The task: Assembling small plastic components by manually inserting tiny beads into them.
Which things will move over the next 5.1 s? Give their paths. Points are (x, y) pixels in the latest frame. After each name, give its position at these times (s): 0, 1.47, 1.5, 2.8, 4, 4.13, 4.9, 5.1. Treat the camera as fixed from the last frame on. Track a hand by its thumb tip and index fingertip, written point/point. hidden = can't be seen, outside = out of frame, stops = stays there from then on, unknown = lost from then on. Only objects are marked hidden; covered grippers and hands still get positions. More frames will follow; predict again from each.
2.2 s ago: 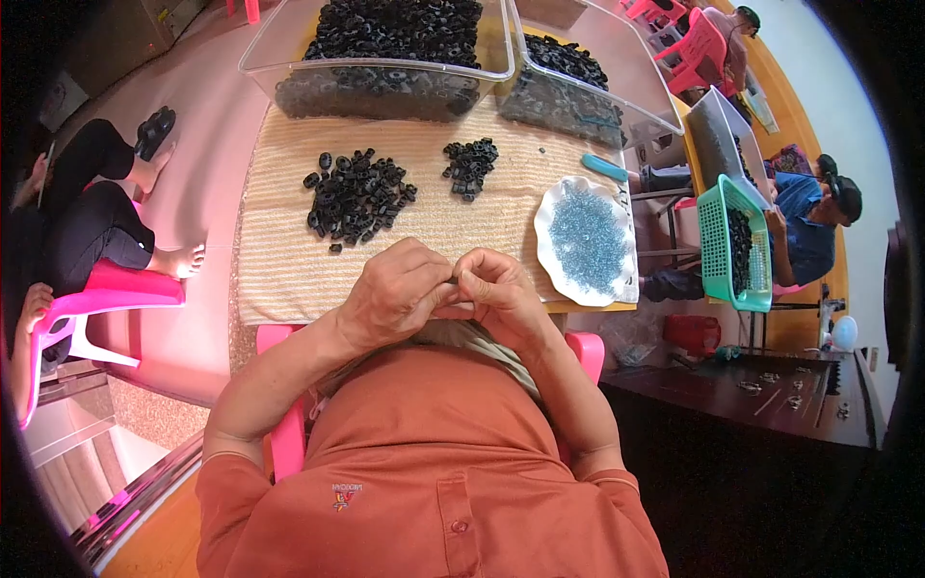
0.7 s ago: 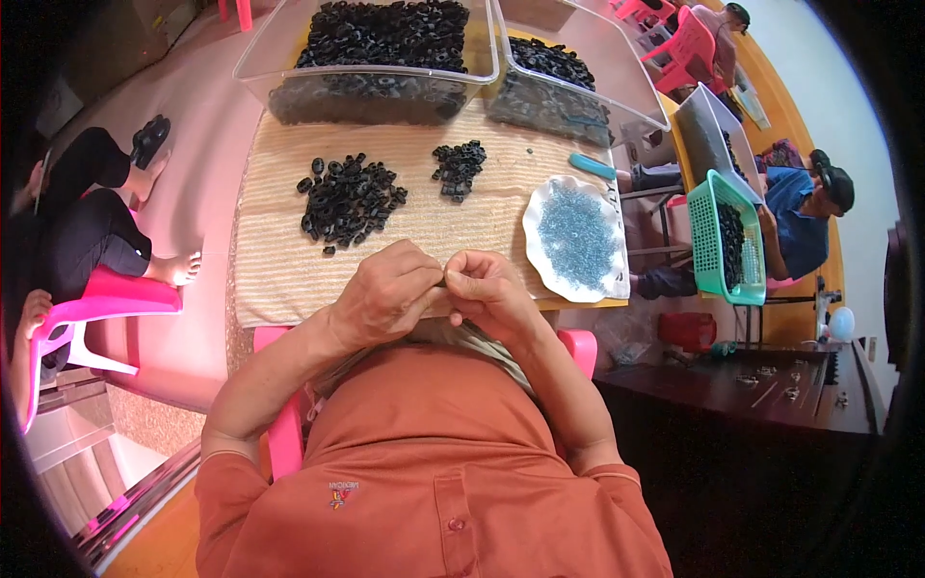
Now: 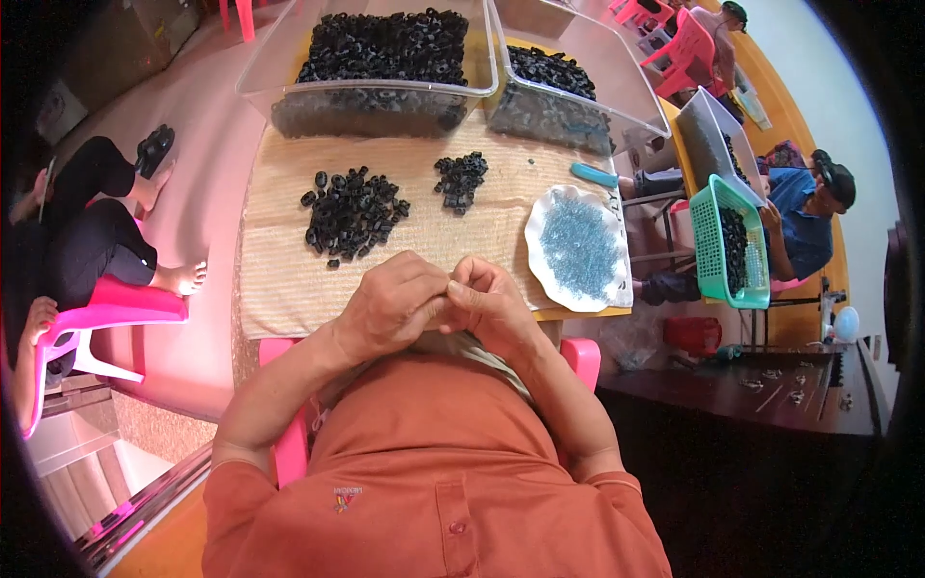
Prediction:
left hand: (442, 302)/(446, 290) (521, 56)/(523, 48) (518, 58)/(521, 48) (357, 212)/(359, 205) (427, 274)/(430, 261) stops
right hand: (456, 284)/(457, 281) (476, 291)/(472, 287) (477, 291)/(474, 286) (460, 303)/(458, 302) (554, 267)/(553, 254) (555, 265)/(553, 256) (557, 264)/(562, 257) (557, 263)/(560, 252)

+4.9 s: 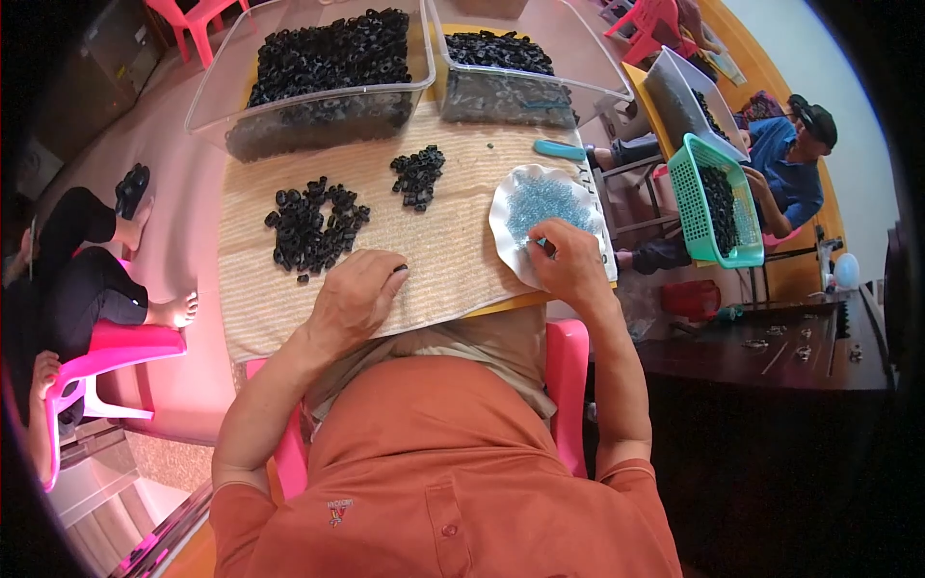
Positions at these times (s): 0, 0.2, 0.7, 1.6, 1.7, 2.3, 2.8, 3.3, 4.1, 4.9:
black oval plastic shell: (400, 267) (401, 265) (401, 270) (432, 272) (440, 272) (463, 272) (467, 280) (471, 304) (420, 262) (420, 260)
tiny translucent blue bead: hidden hidden hidden (529, 243) (530, 244) (512, 260) (484, 280) hidden hidden hidden
left hand: (401, 276)/(401, 262) (399, 272)/(400, 260) (400, 279)/(401, 266) (437, 280)/(435, 272) (447, 281)/(445, 273) (463, 280)/(463, 267) (466, 290)/(466, 276) (472, 314)/(476, 300) (422, 272)/(420, 257) (421, 270)/(419, 259)
right hand: (530, 246)/(535, 238) (530, 245)/(532, 233) (533, 245)/(535, 234) (536, 243)/(543, 237) (534, 247)/(538, 241) (517, 264)/(516, 255) (489, 285)/(487, 278) (479, 304)/(482, 299) (421, 211)/(434, 197) (435, 224)/(441, 216)

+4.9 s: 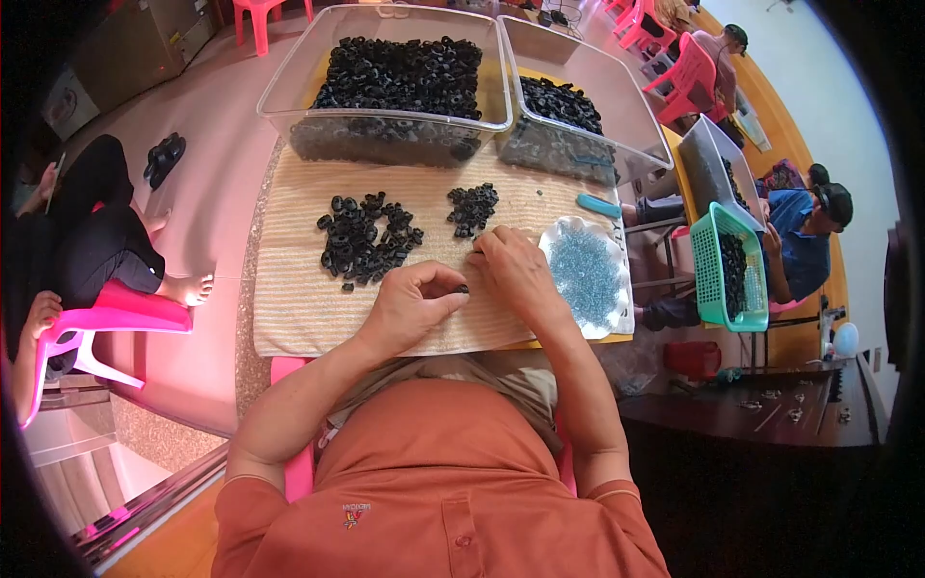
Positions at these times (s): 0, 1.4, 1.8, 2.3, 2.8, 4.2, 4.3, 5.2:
small black plastic insert: (477, 249) (468, 290) (467, 291) (467, 288) (463, 290) (488, 286) (492, 283) hidden
right hand: (478, 257)/(485, 250) (469, 300)/(467, 287) (467, 298)/(465, 288) (468, 290)/(462, 285) (469, 290)/(461, 286) (471, 287)/(460, 270) (476, 292)/(463, 272) (478, 256)/(473, 239)

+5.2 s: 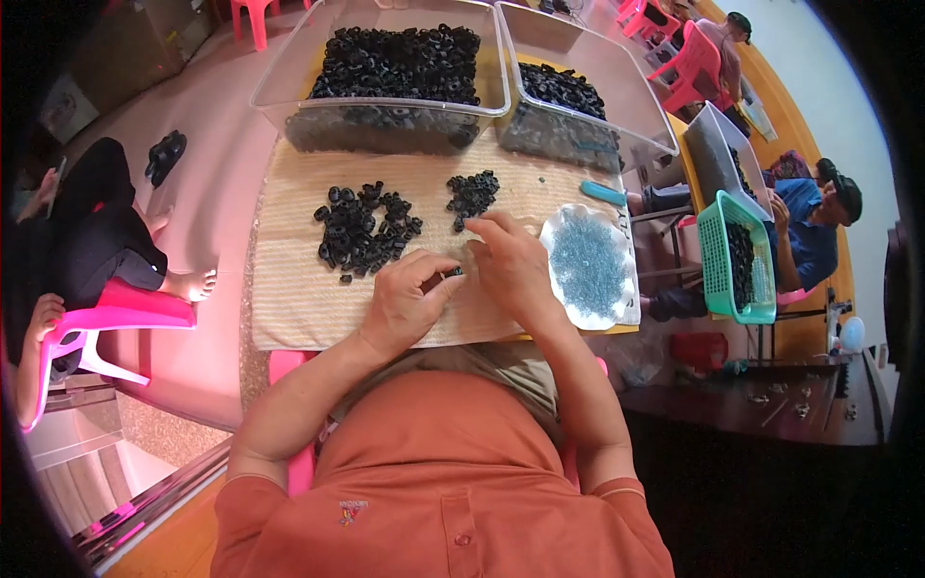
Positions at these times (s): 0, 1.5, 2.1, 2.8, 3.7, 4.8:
small black plastic insert: hidden (482, 258) (476, 264) (467, 278) stops
right hand: (479, 244)/(473, 226) (478, 266)/(482, 259) (477, 271)/(472, 256) (469, 286)/(469, 274) (463, 281)/(457, 273) (469, 269)/(457, 273)

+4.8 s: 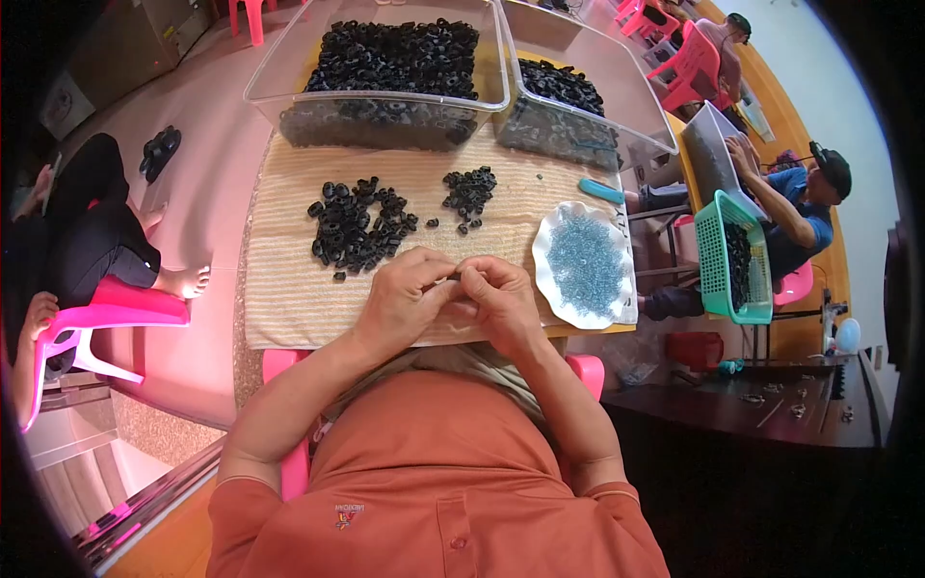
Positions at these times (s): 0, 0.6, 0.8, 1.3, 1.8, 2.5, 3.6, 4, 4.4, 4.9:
black oval plastic shell: (454, 276) (452, 286) (452, 286) (450, 286) (450, 282) (489, 227) hidden hidden hidden hidden
left hand: (454, 286)/(457, 269) (452, 290)/(454, 286) (452, 289)/(455, 285) (451, 291)/(459, 280) (453, 289)/(457, 275) (490, 239)/(486, 221) (530, 71)/(532, 53) (394, 137)/(394, 119) (360, 183)/(363, 169) (365, 190)/(369, 184)
right hand: (466, 268)/(454, 272) (461, 274)/(459, 275) (461, 274)/(461, 270) (463, 275)/(461, 267) (465, 272)/(461, 270) (503, 284)/(499, 284) (507, 300)/(502, 298) (498, 298)/(494, 293) (482, 306)/(479, 301) (480, 306)/(476, 305)

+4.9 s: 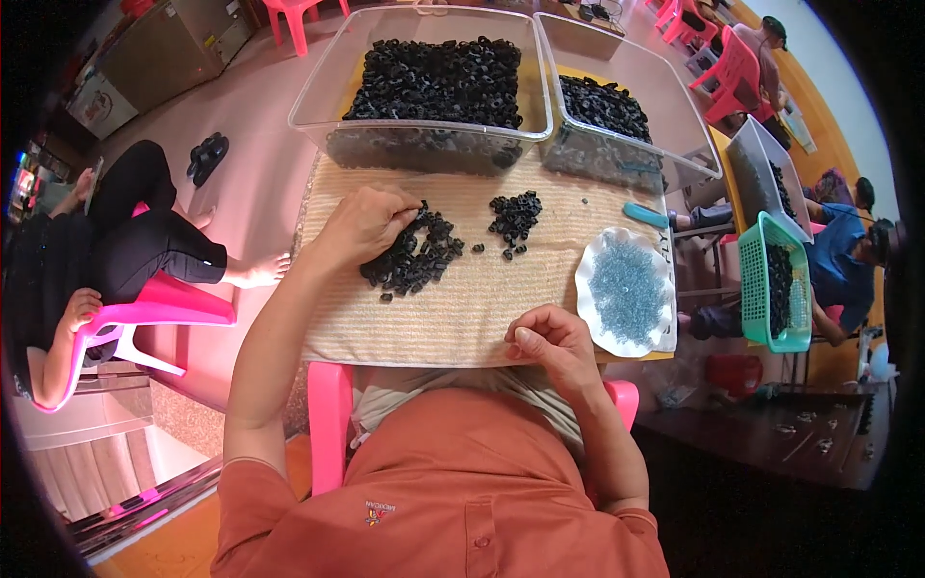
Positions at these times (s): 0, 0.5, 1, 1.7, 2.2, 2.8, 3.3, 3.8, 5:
black oval plastic shell: hidden (413, 218) (417, 236) (434, 242) (438, 253) (452, 275) (469, 295) (470, 300) (513, 308)
left hand: (412, 213)/(416, 206) (415, 227)/(416, 211) (413, 247)/(416, 224) (435, 255)/(438, 235) (438, 265)/(443, 249) (452, 285)/(454, 275) (465, 305)/(470, 293) (466, 310)/(471, 298) (514, 316)/(514, 307)
right hand: (520, 332)/(517, 331) (520, 334)/(518, 331) (519, 332)/(516, 330) (521, 333)/(518, 332) (528, 326)/(528, 322) (555, 284)/(564, 269) (597, 289)/(602, 274) (605, 290)/(603, 283) (597, 230)/(599, 218)

